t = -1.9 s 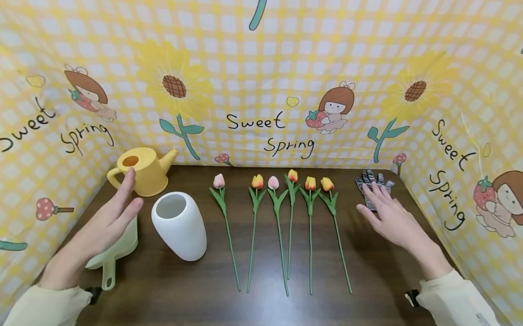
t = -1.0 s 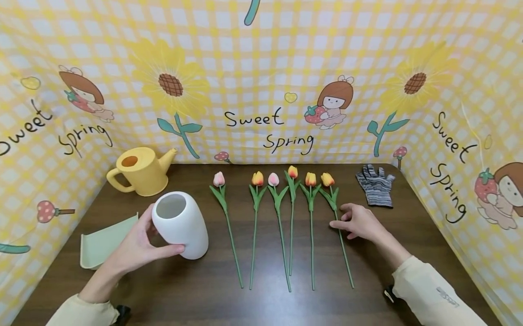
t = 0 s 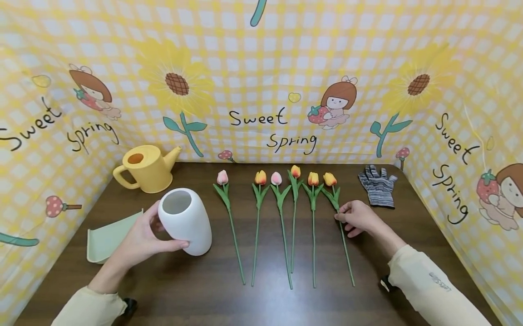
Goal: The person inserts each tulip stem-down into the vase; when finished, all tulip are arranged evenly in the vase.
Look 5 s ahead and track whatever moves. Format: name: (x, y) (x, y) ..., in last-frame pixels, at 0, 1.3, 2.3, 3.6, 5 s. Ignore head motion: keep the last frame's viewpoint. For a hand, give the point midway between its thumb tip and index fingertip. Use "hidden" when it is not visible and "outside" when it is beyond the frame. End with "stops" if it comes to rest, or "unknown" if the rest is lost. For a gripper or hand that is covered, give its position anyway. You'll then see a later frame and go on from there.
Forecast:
yellow-orange tulip: (339, 219) (345, 210) (328, 192) (251, 148) (171, 177)
right hand: (327, 215) (333, 203) (320, 186) (246, 147) (165, 181)

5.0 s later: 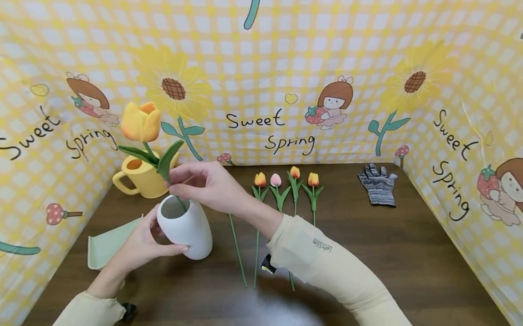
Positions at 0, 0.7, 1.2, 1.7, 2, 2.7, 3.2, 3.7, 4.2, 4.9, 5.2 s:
yellow-orange tulip: (169, 181) (162, 183) (158, 181) (153, 203) (154, 210) stops
right hand: (163, 186) (159, 188) (160, 191) (163, 188) (183, 181) (291, 205) (306, 212) (301, 218) stops

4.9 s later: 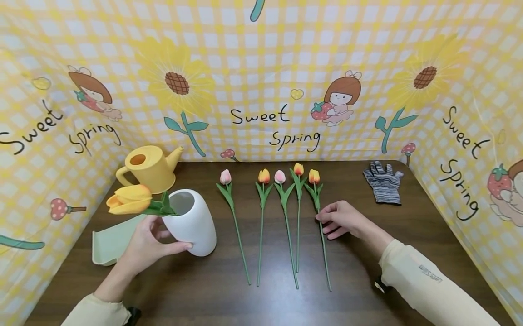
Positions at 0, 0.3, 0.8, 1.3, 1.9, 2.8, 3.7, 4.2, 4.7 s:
yellow-orange tulip: (320, 220) (322, 220) (324, 222) (327, 215) (324, 202) (311, 170) (257, 149) (204, 162) (175, 172)
right hand: (307, 217) (309, 216) (311, 213) (314, 208) (317, 195) (306, 168) (246, 153) (195, 169) (168, 180)

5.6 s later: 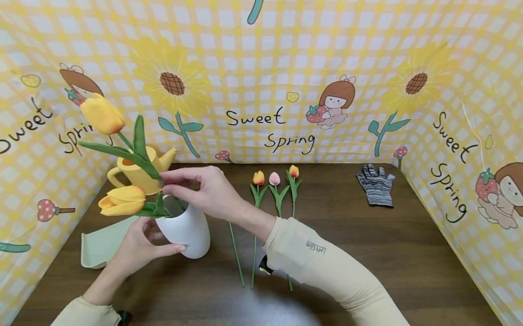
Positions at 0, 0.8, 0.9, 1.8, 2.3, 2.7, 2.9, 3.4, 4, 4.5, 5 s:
yellow-orange tulip: (158, 177) (154, 188) stops
right hand: (156, 184) (154, 184) (154, 184) (248, 183) (283, 198) (286, 203) (284, 205) (282, 212) (283, 211) (287, 209) (294, 203)

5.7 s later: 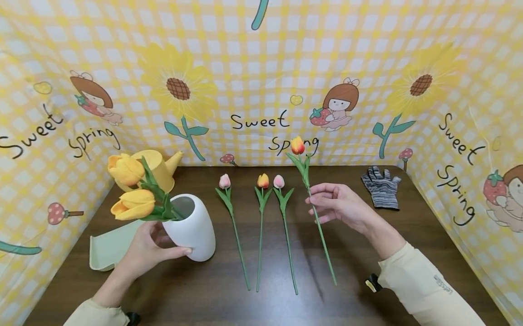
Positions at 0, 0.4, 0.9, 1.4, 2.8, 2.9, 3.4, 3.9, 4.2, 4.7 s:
yellow-orange tulip with red base: (313, 203) (306, 189) (303, 185) (291, 177) (222, 168) (215, 170) (188, 175) (175, 174) (173, 174) (170, 182)
right hand: (301, 197) (296, 189) (293, 182) (282, 175) (211, 172) (206, 174) (182, 181) (171, 181) stops

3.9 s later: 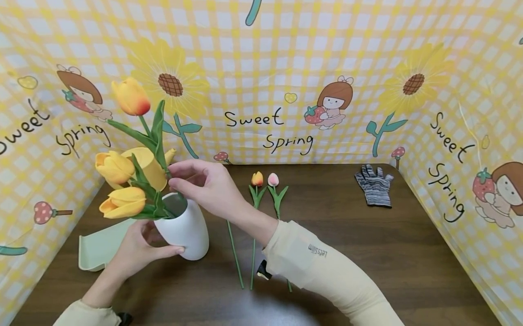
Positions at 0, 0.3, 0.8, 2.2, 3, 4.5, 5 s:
yellow-orange tulip with red base: (167, 172) (165, 172) (161, 180) (158, 183) stops
right hand: (163, 178) (160, 177) (160, 180) (263, 194) (269, 219) (270, 222) (274, 217)

